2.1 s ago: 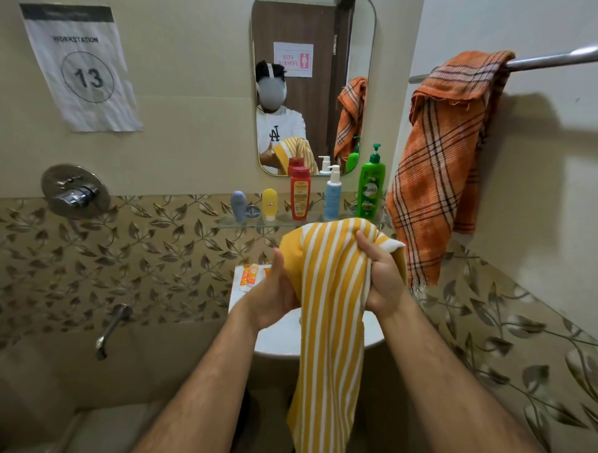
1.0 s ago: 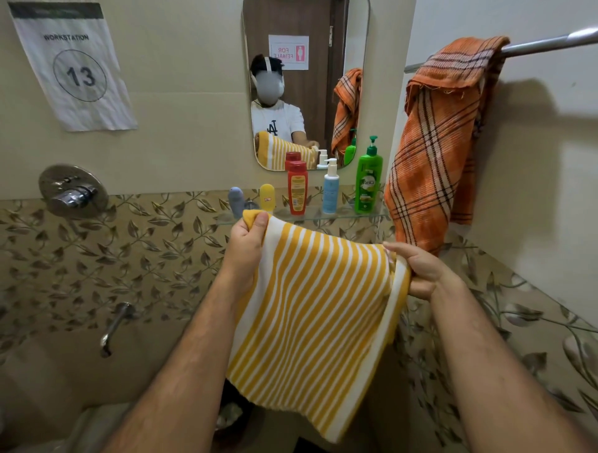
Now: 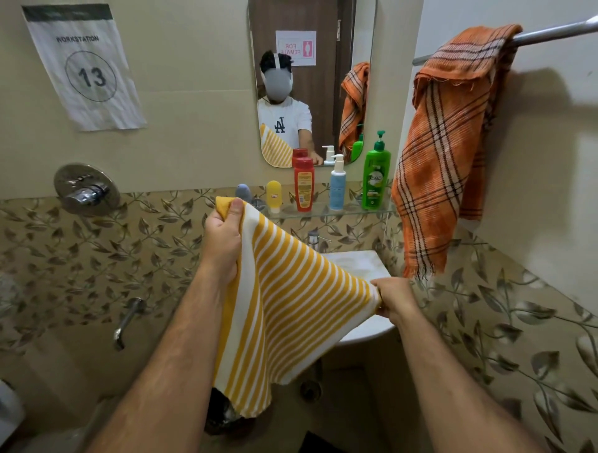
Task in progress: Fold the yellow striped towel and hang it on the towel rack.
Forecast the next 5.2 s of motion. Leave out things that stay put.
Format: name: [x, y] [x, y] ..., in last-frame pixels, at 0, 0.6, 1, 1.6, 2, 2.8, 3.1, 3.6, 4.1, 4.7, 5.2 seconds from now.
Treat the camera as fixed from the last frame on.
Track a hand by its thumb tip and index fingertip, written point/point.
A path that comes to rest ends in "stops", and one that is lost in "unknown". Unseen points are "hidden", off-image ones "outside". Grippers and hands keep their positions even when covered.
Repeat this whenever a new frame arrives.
yellow striped towel: [282, 299] [284, 301] [301, 292] [309, 278] [306, 289] [311, 281] [307, 278] [309, 259] [303, 273] [312, 256] [326, 260]
left hand: [237, 197]/[248, 211] [235, 195]/[246, 206] [216, 215]/[221, 223] [231, 219]/[233, 220] [229, 223]/[225, 223] [229, 239]/[228, 212] [223, 222]/[226, 214] [222, 198]/[217, 200] [218, 184]/[213, 187] [216, 186]/[236, 196] unknown
right hand: [371, 288]/[367, 285] [368, 271]/[356, 274] [382, 219]/[376, 212] [390, 204]/[385, 188] [392, 207]/[383, 195] [390, 213]/[390, 197] [394, 204]/[392, 203] [404, 180]/[398, 184] [360, 234]/[365, 211] [368, 159]/[353, 162] unknown

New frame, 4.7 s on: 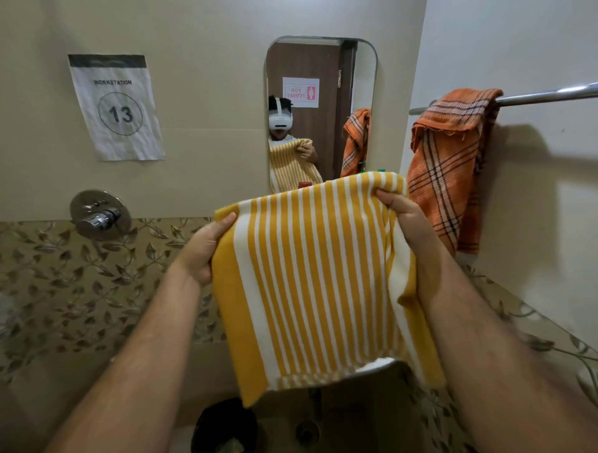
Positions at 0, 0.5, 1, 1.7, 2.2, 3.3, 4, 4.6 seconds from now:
yellow striped towel: [322, 283] [336, 287] [348, 291] [341, 285] [319, 294] [321, 289] [318, 273] [311, 249]

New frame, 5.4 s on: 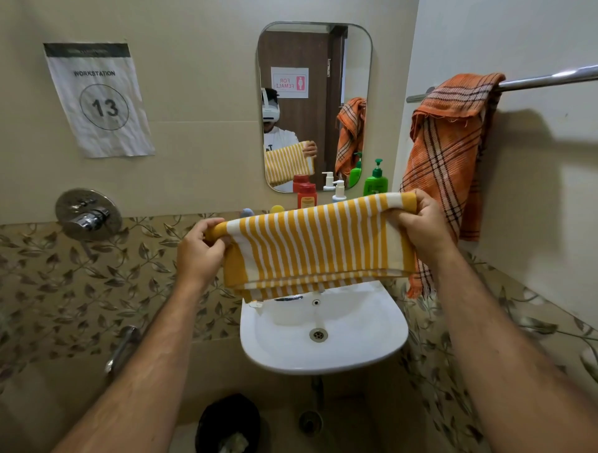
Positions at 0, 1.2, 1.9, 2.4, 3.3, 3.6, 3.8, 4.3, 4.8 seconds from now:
yellow striped towel: [316, 246] [327, 278] [340, 309] [370, 292] [428, 205] [439, 178] [467, 131] [538, 80] [526, 97]
left hand: [225, 238]/[224, 221] [270, 323]/[266, 308] [346, 275]/[346, 259] [381, 250]/[379, 230] [419, 173]/[412, 155] [429, 150]/[433, 134] [461, 104]/[459, 83] [541, 31]/[538, 23] [536, 52]/[526, 23]
right hand: [386, 212]/[393, 203] [327, 215]/[321, 203] [376, 212]/[380, 207] [446, 266]/[383, 274] [454, 176]/[466, 150] [474, 139]/[486, 105] [517, 89]/[533, 49] outside [585, 34]/outside

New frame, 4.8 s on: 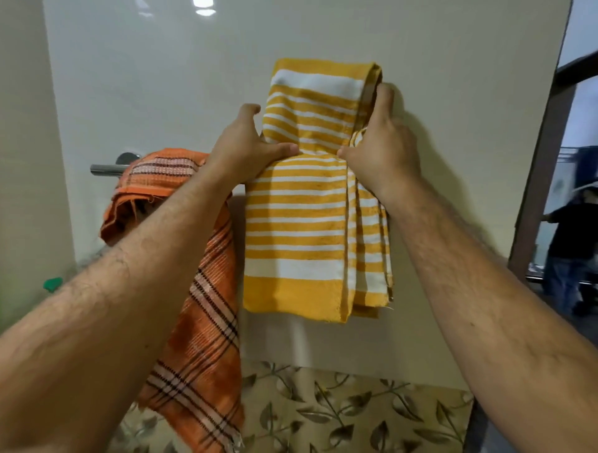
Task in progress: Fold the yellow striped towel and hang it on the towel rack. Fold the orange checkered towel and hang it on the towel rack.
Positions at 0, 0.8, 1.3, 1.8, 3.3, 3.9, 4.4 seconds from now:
yellow striped towel: [316, 196] [309, 219] [311, 238] [313, 236] [329, 234] stops
orange checkered towel: [201, 308] [201, 308] [201, 308] [201, 308] [201, 308] [192, 305] [204, 354]
left hand: [300, 147]/[263, 110] [298, 146]/[288, 156] [301, 140]/[292, 164] [305, 144]/[287, 182] [224, 193]/[197, 174] [166, 193]/[160, 178] [188, 204]/[211, 217]
right hand: [343, 143]/[382, 82] [290, 155]/[312, 158] [283, 174]/[311, 204] [307, 205]/[317, 205] [251, 170]/[265, 177] [185, 227]/[223, 179] [193, 265]/[244, 210]

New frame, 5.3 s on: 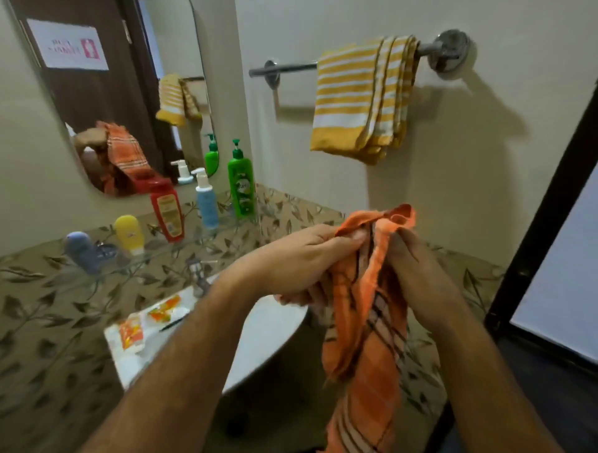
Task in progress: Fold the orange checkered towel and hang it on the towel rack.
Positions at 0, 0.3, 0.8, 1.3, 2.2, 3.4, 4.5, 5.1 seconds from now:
orange checkered towel: [366, 332] [366, 431] [345, 416] [324, 330] [328, 310] [286, 371] [274, 325] [271, 323]
left hand: [367, 230]/[371, 262] [355, 289]/[358, 317] [345, 245]/[368, 272] [335, 238]/[321, 229] [297, 262]/[292, 274] [265, 339]/[258, 340] [205, 288]/[197, 296] [195, 270]/[206, 273]
right hand: [380, 227]/[344, 225] [350, 299]/[342, 296] [369, 246]/[358, 248] [361, 204]/[355, 211] [332, 192]/[328, 193] [274, 277]/[281, 280] [260, 263]/[258, 260] [256, 269]/[259, 271]

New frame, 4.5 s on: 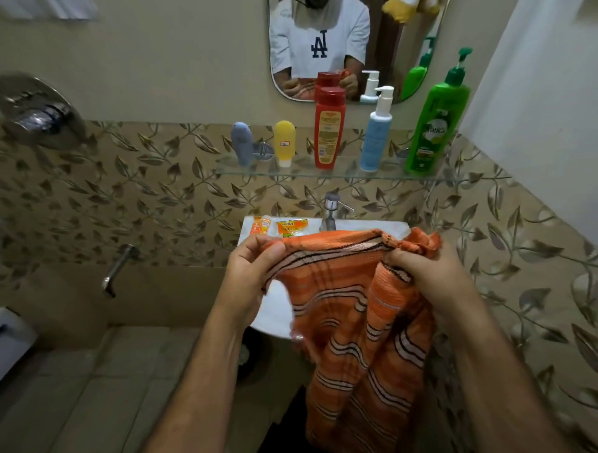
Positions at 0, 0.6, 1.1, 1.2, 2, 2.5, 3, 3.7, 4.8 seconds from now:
orange checkered towel: [360, 332] [363, 324] [349, 328] [346, 328] [354, 323] [333, 328] [329, 340] [339, 333] [310, 335]
left hand: [295, 247]/[284, 250] [296, 219]/[306, 230] [291, 255]/[284, 233] [275, 251]/[273, 244] [285, 243]/[283, 250] [297, 246]/[291, 243] [347, 267]/[330, 222] [326, 255]/[291, 209] [312, 257]/[293, 210]
right hand: [382, 254]/[382, 250] [373, 259]/[377, 262] [413, 233]/[413, 238] [421, 236]/[422, 238] [378, 238]/[379, 238] [367, 252]/[371, 250] [342, 249]/[338, 255] [361, 243]/[370, 249] [346, 244]/[338, 247]

